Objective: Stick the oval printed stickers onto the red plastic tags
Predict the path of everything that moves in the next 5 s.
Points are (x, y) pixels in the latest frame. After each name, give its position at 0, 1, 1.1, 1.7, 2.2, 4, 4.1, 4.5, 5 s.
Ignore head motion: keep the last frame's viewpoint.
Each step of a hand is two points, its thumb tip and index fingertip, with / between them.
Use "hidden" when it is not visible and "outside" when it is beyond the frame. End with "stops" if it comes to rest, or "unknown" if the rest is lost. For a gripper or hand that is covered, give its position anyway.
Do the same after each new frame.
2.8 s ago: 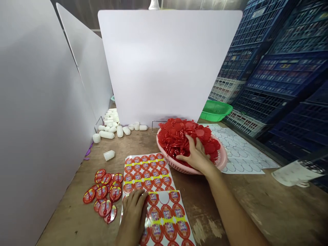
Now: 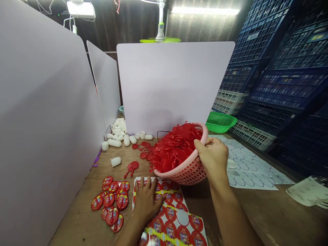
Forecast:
pink plastic basket: (183, 159) (187, 145) (186, 145) (183, 141) (176, 138) (218, 159) (215, 156) (210, 154) (210, 154)
heap of red plastic tags: (173, 149) (151, 154) (150, 156) (151, 157) (157, 163) stops
partly used sheet of oval stickers: (175, 228) (175, 235) (175, 235) (178, 233) (180, 222) (177, 236) (176, 237) outside outside
full sheet of oval stickers: (163, 193) (165, 199) (165, 199) (165, 199) (155, 196) (160, 198) stops
left hand: (164, 195)/(156, 179) (164, 201)/(158, 184) (165, 200)/(159, 184) (169, 193)/(162, 184) (166, 181)/(162, 183) (166, 202)/(158, 186) (166, 202)/(158, 186) (158, 210)/(158, 206) (154, 206)/(154, 209)
right hand: (195, 140)/(202, 143) (183, 145)/(187, 147) (182, 149)/(186, 151) (185, 162)/(186, 166) (189, 160)/(190, 168) (242, 178)/(248, 184) (235, 172)/(240, 176) (224, 177)/(221, 182) (171, 206)/(166, 209)

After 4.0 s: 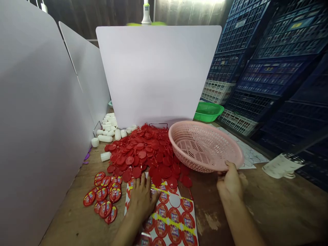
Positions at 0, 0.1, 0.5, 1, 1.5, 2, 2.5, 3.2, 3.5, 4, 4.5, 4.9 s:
pink plastic basket: (204, 146) (201, 143) (198, 142) stops
partly used sheet of oval stickers: (168, 219) (167, 220) (167, 239) (163, 244) outside (163, 238) stops
red plastic tag: hidden hidden hidden hidden hidden (149, 190) (152, 194) (152, 195) (152, 195) (152, 195) (152, 198) (152, 200)
oval printed sticker: hidden hidden hidden hidden (157, 213) (163, 185) (163, 178) (153, 194) (153, 194) (152, 194) (152, 198) (152, 200)
left hand: (158, 190)/(150, 177) (157, 190)/(150, 177) (150, 199)/(150, 195) (146, 195)/(146, 198) (150, 193)/(151, 201) (149, 196)/(152, 183) (152, 187)/(152, 186) (151, 191)/(152, 186) (152, 191)/(152, 186) (152, 190)/(150, 186) (151, 189)/(151, 190) (153, 192)/(150, 194)
right hand: (224, 161)/(230, 165) (219, 156)/(223, 160) (209, 162)/(207, 167) (162, 193)/(158, 197) (161, 201)/(154, 197) (162, 182)/(165, 165) (168, 176)/(169, 175) (156, 190)/(162, 178) (156, 191)/(161, 179) (153, 196)/(154, 187) (153, 192)/(149, 196) (153, 192)/(150, 193)

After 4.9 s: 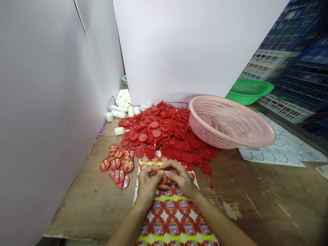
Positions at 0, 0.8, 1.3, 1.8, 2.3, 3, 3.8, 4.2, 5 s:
partly used sheet of oval stickers: (172, 210) (172, 210) (172, 212) (173, 213) (173, 214) (175, 217) stops
red plastic tag: (163, 177) (120, 168) stops
red plastic tag: hidden (146, 177) (147, 180) (148, 174) (148, 174) (158, 181) (163, 182) (160, 181) (160, 181)
oval printed sticker: (163, 177) (120, 168) stops
oval printed sticker: hidden (157, 190) (157, 190) (157, 190) (157, 191) (167, 168) (164, 181) (160, 181) (160, 181)
left hand: (166, 170)/(162, 171) (146, 171)/(146, 173) (144, 173)/(147, 172) (145, 171)/(148, 169) (145, 170)/(147, 169) (160, 179)/(159, 175) (159, 176)/(159, 170) stops
right hand: (165, 169)/(161, 170) (157, 171)/(156, 177) (162, 173)/(158, 178) (162, 174)/(158, 175) (162, 180)/(159, 183) (175, 167)/(176, 165) (167, 176)/(173, 166) (166, 177)/(167, 167) (166, 177)/(167, 169)

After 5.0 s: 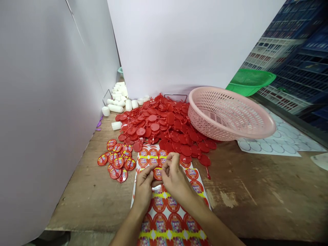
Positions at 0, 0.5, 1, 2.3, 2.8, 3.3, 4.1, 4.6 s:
red plastic tag: (158, 174) (158, 174) (160, 177) (115, 164) stops
red plastic tag: hidden hidden hidden hidden (133, 175) (133, 176) (133, 168) (128, 162)
oval printed sticker: (158, 174) (158, 174) (160, 177) (115, 164) stops
left hand: (156, 170)/(157, 165) (162, 171)/(159, 165) (160, 169)/(159, 169) (149, 171)/(152, 166) (133, 177)/(130, 178) (133, 178)/(131, 178) (136, 166)/(134, 167) (128, 164)/(129, 161)
right hand: (165, 169)/(166, 162) (164, 170)/(162, 161) (162, 169)/(159, 168) (191, 153)/(186, 150) (151, 170)/(147, 171) (151, 172)/(147, 175) (150, 173)/(143, 172) (154, 166)/(148, 169)

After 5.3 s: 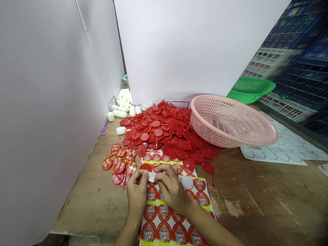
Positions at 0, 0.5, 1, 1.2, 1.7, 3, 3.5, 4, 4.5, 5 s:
red plastic tag: (146, 169) (143, 161) (149, 165) (160, 169) (162, 174) (160, 177) (161, 179) (156, 181) (156, 182) (121, 162)
oval printed sticker: (158, 171) (162, 172) (193, 148) (188, 142) (162, 174) (160, 177) (161, 179) (156, 182) (156, 182) (121, 162)
left hand: (148, 171)/(149, 177) (148, 170)/(142, 158) (149, 165)/(150, 164) (161, 172)/(156, 167) (163, 172)/(160, 166) (160, 174)/(158, 169) (162, 172)/(161, 176) (162, 177)/(158, 177) (161, 178)/(161, 179) (128, 161)/(126, 153)
right hand: (161, 178)/(156, 182) (162, 169)/(166, 159) (180, 166)/(187, 157) (172, 156)/(186, 147) (163, 167)/(167, 174) (163, 173)/(172, 184) (162, 174)/(158, 174) (160, 179)/(155, 176) (159, 178)/(159, 179) (190, 183)/(186, 179)

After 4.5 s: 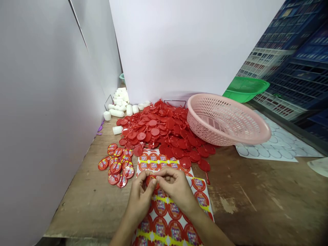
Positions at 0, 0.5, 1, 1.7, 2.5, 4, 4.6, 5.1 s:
red plastic tag: (152, 182) (117, 162) (119, 164) stops
red plastic tag: (204, 165) (204, 165) (206, 166) (164, 180) (164, 180) (152, 174) (156, 174) (159, 174)
oval printed sticker: (152, 182) (117, 162) (119, 164) stops
oval printed sticker: (198, 184) (198, 184) (198, 184) (198, 184) (196, 182) (162, 176) (163, 173) (159, 172)
left hand: (157, 178)/(157, 179) (124, 162)/(122, 153) (164, 186)/(170, 177) (165, 173)/(162, 171) (163, 174)/(162, 170) (153, 172)/(151, 170) (160, 172)/(156, 164) (158, 173)/(159, 165)
right hand: (155, 178)/(155, 179) (186, 181)/(182, 178) (205, 168)/(207, 170) (194, 178)/(191, 182) (194, 183)/(189, 183) (169, 170)/(169, 161) (175, 174)/(177, 182) (161, 170)/(165, 179)

